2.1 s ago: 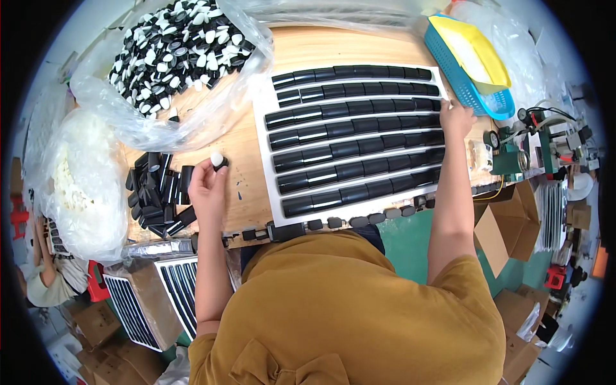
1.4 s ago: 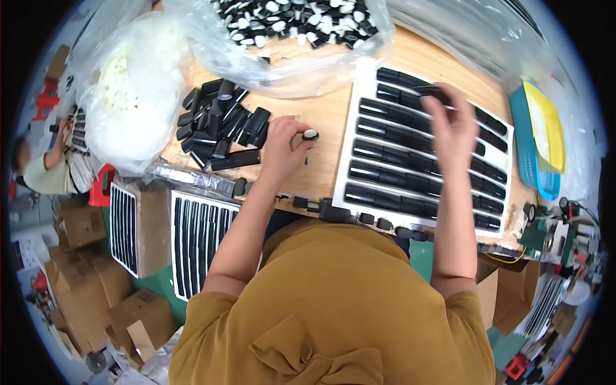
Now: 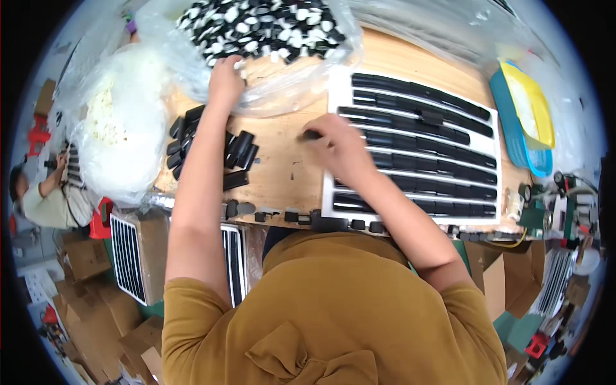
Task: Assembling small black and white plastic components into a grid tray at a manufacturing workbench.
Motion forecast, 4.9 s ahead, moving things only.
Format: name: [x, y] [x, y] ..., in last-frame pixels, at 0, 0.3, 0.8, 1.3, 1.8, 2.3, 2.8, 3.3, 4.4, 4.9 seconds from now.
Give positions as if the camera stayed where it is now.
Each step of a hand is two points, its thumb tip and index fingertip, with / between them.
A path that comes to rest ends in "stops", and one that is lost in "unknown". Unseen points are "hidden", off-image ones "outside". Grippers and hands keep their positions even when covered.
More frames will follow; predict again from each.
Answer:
black plastic cap: [311, 135] [489, 136] [474, 140] [473, 142] [473, 142] [473, 142] [473, 142] hidden hidden hidden
black plastic cap: [430, 117] [430, 117] [430, 117] [434, 119] [494, 144] [488, 147] [488, 146] hidden hidden hidden
white brush head with black base: [239, 64] [232, 73] [268, 123] [280, 140] [276, 138] [277, 138] [280, 138] [291, 143] hidden hidden
black plastic cap: [364, 97] [364, 97] [364, 97] [364, 97] [364, 97] [364, 97] [364, 97] [347, 92] [289, 144] [232, 116]
left hand: [235, 69]/[236, 62] [236, 78]/[228, 68] [277, 126]/[269, 121] [288, 145]/[281, 141] [284, 142]/[277, 137] [285, 141]/[278, 135] [288, 143]/[280, 136] [294, 152]/[287, 140] [295, 157]/[284, 133] [280, 141]/[266, 126]
right hand: [312, 141]/[309, 128] [490, 132]/[500, 139] [478, 137]/[484, 144] [428, 115]/[444, 119] [493, 138]/[501, 143] [487, 146]/[494, 149] [368, 98]/[371, 90] [342, 102]/[350, 90] [297, 152]/[287, 140] [229, 126]/[235, 107]

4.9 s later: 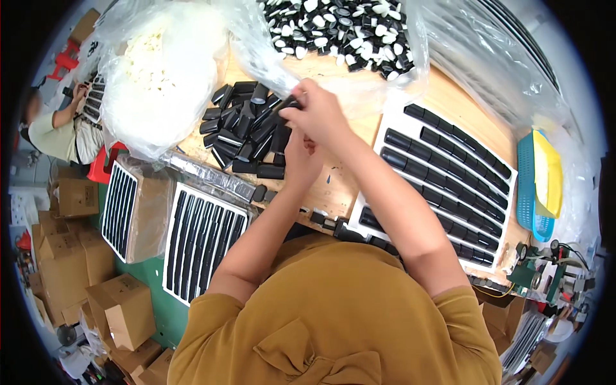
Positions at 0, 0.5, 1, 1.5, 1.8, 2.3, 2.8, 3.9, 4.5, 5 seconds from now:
white brush head with black base: hidden hidden [386, 106] [344, 144] [341, 146] [339, 148] hidden hidden hidden hidden
black plastic cap: [431, 137] [430, 136] [429, 135] [428, 134] [426, 134] [416, 116] [343, 141] [372, 119] [398, 120] [400, 121]
white brush head with black base: hidden hidden hidden hidden hidden hidden hidden hidden [350, 66] [337, 144]
left hand: [323, 143]/[314, 124] [320, 144]/[324, 142] [355, 126]/[356, 113] [339, 148]/[339, 141] [337, 151]/[334, 142] [335, 155]/[336, 143] [335, 154]/[335, 140] [361, 78]/[366, 71] [350, 75]/[357, 64] [341, 148]/[336, 140]
right hand: [282, 113]/[293, 96] [394, 58]/[395, 54] [379, 114]/[395, 97] [428, 134]/[433, 130] [426, 139]/[431, 129] [413, 125]/[422, 112] [347, 151]/[345, 137] [365, 125]/[373, 115] [402, 124]/[411, 116] [445, 148]/[450, 138]

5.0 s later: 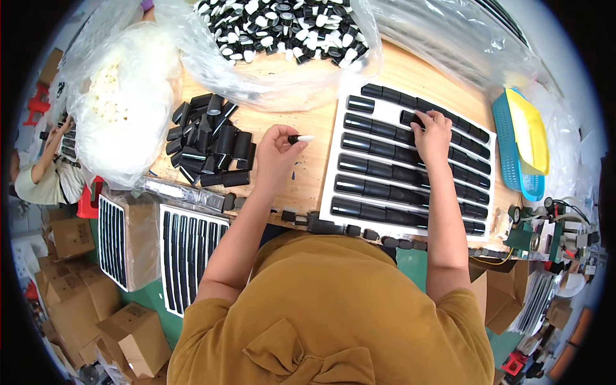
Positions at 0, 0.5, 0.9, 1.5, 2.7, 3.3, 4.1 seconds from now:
black plastic cap: [410, 118] [389, 101] [299, 144] [293, 150] [389, 106] [385, 111] [385, 111]
white brush head with black base: hidden hidden hidden hidden [285, 54] [302, 145] [301, 148]
left hand: [304, 142]/[298, 134] [304, 155]/[298, 146] [306, 156]/[297, 144] [301, 156]/[296, 143] [285, 60]/[280, 50] [296, 148]/[296, 137] [302, 156]/[301, 144]
right hand: [415, 124]/[419, 112] [393, 110]/[397, 102] [309, 148]/[301, 135] [305, 156]/[300, 148] [394, 104]/[408, 107] [428, 112]/[429, 113] [423, 122]/[443, 127]

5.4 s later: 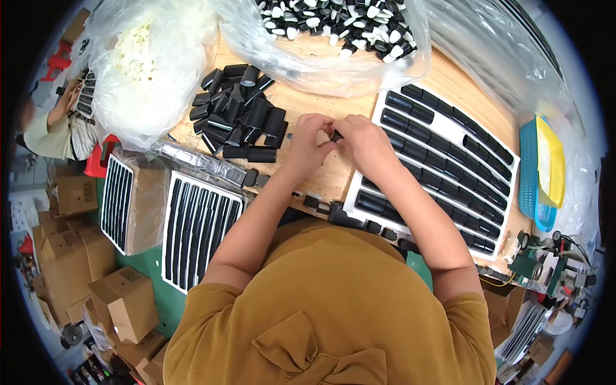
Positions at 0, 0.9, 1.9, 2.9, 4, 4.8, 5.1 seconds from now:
black plastic cap: [336, 136] [453, 123] [443, 125] stops
black plastic cap: [471, 143] hidden [470, 144] [350, 130] [338, 136] [360, 122] [481, 138]
left hand: [334, 144]/[333, 124] [346, 55]/[349, 52] [333, 136]/[331, 122] [336, 147]/[333, 134] [312, 40]/[319, 36] [328, 52]/[327, 30] [319, 54]/[323, 41]
right hand: [343, 144]/[338, 132] [451, 120]/[463, 124] [466, 143]/[477, 149] [354, 140]/[350, 124] [338, 148]/[336, 134] [357, 132]/[361, 120] [471, 135]/[479, 139]

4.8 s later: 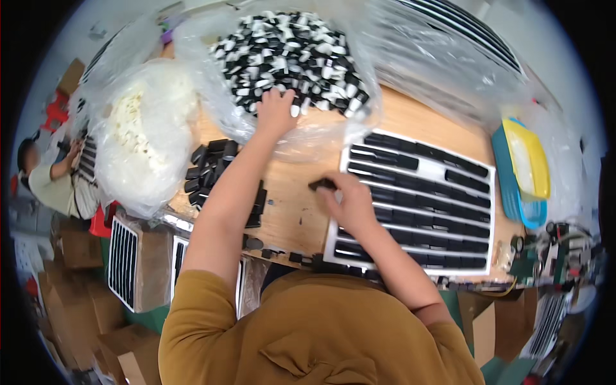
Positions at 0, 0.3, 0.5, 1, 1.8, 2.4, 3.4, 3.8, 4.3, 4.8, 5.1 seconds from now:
black plastic cap: [322, 184] [444, 166] [433, 167] [428, 167] stops
white brush head with black base: hidden [290, 116] [270, 113] [278, 113] [270, 108] [305, 199] [307, 198] hidden hidden hidden hidden
black plastic cap: [453, 176] hidden hidden hidden [450, 172] [459, 167] [311, 193] [310, 197] [307, 198] [310, 194] [439, 159]
left hand: [296, 116]/[292, 94] [287, 120]/[288, 108] [281, 117]/[275, 107] [290, 116]/[282, 107] [270, 117]/[270, 109] [308, 205]/[307, 194] [311, 204]/[304, 192] [312, 204]/[303, 192] [295, 202]/[300, 189] [290, 129]/[278, 124] [269, 131]/[266, 125]
right hand: [326, 190]/[328, 179] [438, 163]/[447, 165] [430, 161]/[439, 165] [433, 168]/[436, 168] [448, 177]/[454, 168] [451, 174]/[458, 164] [316, 199]/[309, 186] [314, 203]/[305, 193] [311, 204]/[304, 195] [314, 201]/[309, 190] [435, 162]/[446, 161]

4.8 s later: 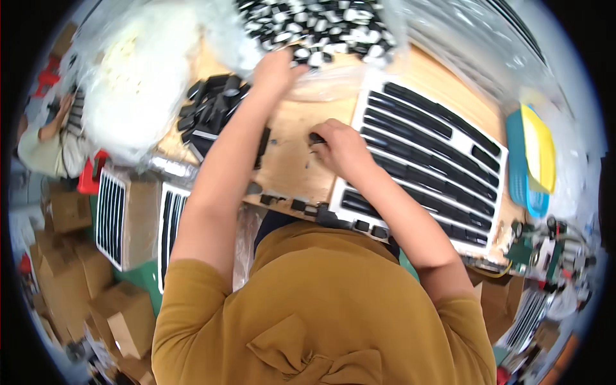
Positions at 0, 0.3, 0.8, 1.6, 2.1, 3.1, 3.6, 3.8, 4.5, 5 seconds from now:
black plastic cap: [317, 138] [456, 123] [456, 138] [457, 139] [458, 140] [458, 140] [458, 140] [458, 140] [458, 140] hidden
white brush head with black base: hidden [277, 60] [304, 135] [311, 141] [309, 143] hidden hidden hidden hidden hidden
black plastic cap: [479, 153] hidden hidden [459, 117] [319, 136] [310, 138] [477, 146] [468, 146] [467, 147] hidden
white brush head with black base: hidden hidden hidden hidden hidden hidden [299, 68] [287, 62] [308, 145] [312, 146]
black plastic cap: [490, 162] [490, 162] [490, 162] [490, 162] [490, 162] [490, 162] [487, 159] [487, 158] [484, 156] [418, 114]
left hand: [298, 68]/[285, 63] [275, 68]/[271, 62] [296, 140]/[294, 130] [307, 148]/[307, 136] [290, 143]/[296, 120] [310, 59]/[303, 50] [300, 72]/[297, 62] [299, 67]/[291, 57] [303, 153]/[302, 140] [283, 147]/[287, 128]
right hand: [320, 145]/[316, 132] [450, 124]/[462, 126] [461, 139]/[467, 144] [448, 120]/[460, 116] [322, 145]/[317, 132] [315, 146]/[313, 133] [480, 143]/[490, 150] [473, 144]/[480, 152] [481, 154]/[493, 158] [416, 124]/[423, 112]

